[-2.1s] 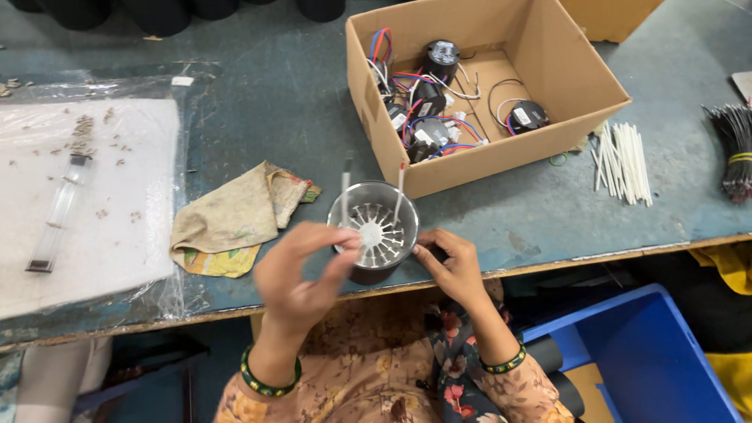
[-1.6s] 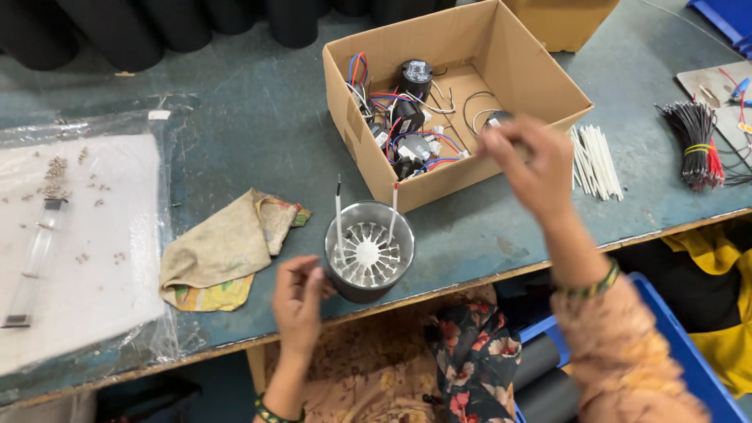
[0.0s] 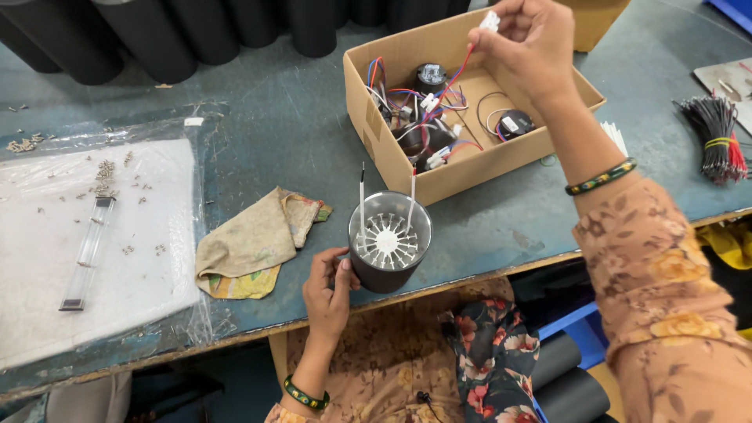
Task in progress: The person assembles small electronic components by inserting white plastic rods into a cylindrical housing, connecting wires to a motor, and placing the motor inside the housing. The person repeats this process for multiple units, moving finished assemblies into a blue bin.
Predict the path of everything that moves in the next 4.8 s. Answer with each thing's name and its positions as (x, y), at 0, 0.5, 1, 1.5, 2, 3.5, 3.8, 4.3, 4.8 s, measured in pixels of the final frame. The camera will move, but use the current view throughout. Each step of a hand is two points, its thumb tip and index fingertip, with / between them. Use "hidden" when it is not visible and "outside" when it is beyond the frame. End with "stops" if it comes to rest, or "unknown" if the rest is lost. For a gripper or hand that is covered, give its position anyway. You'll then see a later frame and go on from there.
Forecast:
black round motor with red and blue wires: (414, 127) (480, 153) (572, 189) (450, 226) (456, 228) (458, 235) (456, 234) (452, 239) hidden
left hand: (345, 261)/(345, 251) (343, 262)/(343, 253) (341, 258)/(342, 250) (394, 213)/(384, 170) (423, 208)/(423, 191) (440, 226)/(434, 221) (440, 225)/(434, 210) (390, 201)/(391, 191) (409, 219)/(405, 204)

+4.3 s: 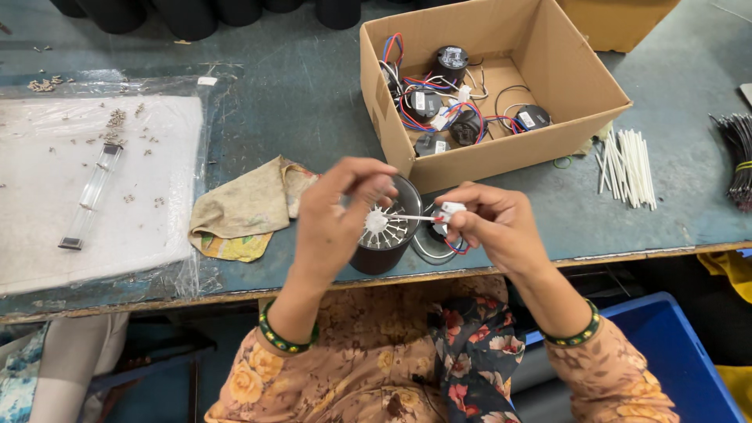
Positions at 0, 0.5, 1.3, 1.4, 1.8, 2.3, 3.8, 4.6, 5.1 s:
black round motor with red and blue wires: (444, 228) hidden hidden hidden hidden (438, 221) (465, 282) (434, 302) (466, 326)
left hand: (382, 179)/(384, 170) (398, 200)/(397, 184) (408, 224)/(402, 213) (408, 224)/(402, 214) (412, 224)/(406, 216) (385, 196)/(385, 179) (451, 344)/(438, 273) (443, 316)/(433, 311) (528, 327)/(511, 304)
right hand: (456, 216)/(446, 200) (438, 227)/(428, 221) (433, 227)/(432, 214) (431, 228)/(430, 215) (427, 223)/(429, 213) (482, 199)/(472, 178) (496, 275)/(457, 277) (430, 323)/(430, 293) (462, 368)/(460, 326)

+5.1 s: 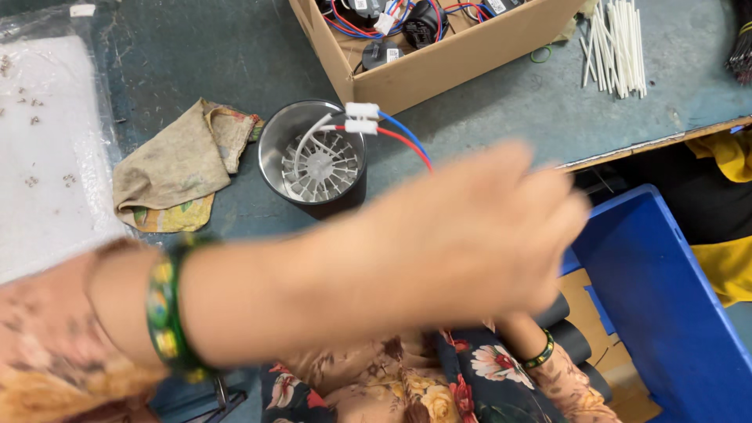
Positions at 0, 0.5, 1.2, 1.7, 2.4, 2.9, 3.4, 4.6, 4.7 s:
black round motor with red and blue wires: (442, 259) (484, 285) (469, 240) (434, 254) (313, 338) (257, 304) (97, 162) (282, 160) (281, 157)
left hand: (498, 265)/(477, 243) (432, 146)/(416, 136) unknown
right hand: (442, 301)/(437, 259) (517, 304)/(474, 256) (483, 256)/(474, 213) (447, 254)/(449, 215) (323, 249)/(315, 177) (292, 162)/(301, 146) (290, 175)/(248, 147) (313, 109)/(308, 99) (312, 101)/(310, 92)

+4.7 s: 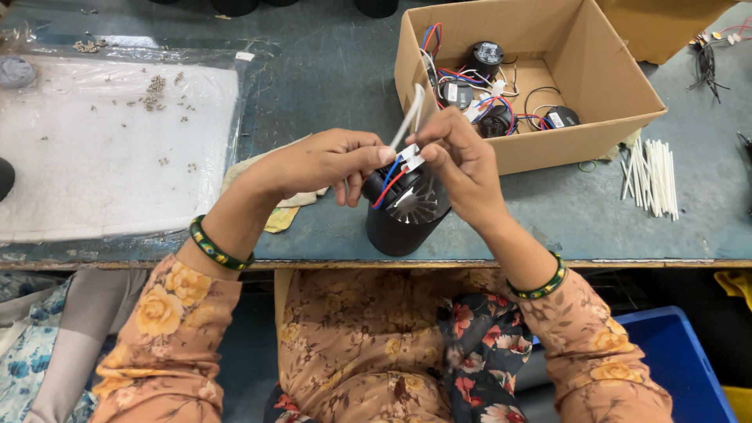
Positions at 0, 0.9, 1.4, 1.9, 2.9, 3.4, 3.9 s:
black round motor with red and blue wires: (385, 184) (429, 183) (427, 182) (415, 196) (420, 192) (423, 193) (417, 201)
black cylindrical housing: (405, 214) (405, 214) (405, 214) (405, 214) (417, 199) stops
left hand: (389, 153)/(379, 179) (404, 185)/(406, 169) (365, 177)/(379, 133) (373, 205)/(379, 166) (381, 245)/(390, 207) (395, 232)/(399, 205) (379, 232)/(383, 199)
right hand: (425, 149)/(421, 144) (422, 222)/(426, 148) (434, 220)/(407, 164) (440, 208)/(393, 193) (455, 232)/(449, 213) (465, 221)/(461, 197) (459, 227)/(453, 203)

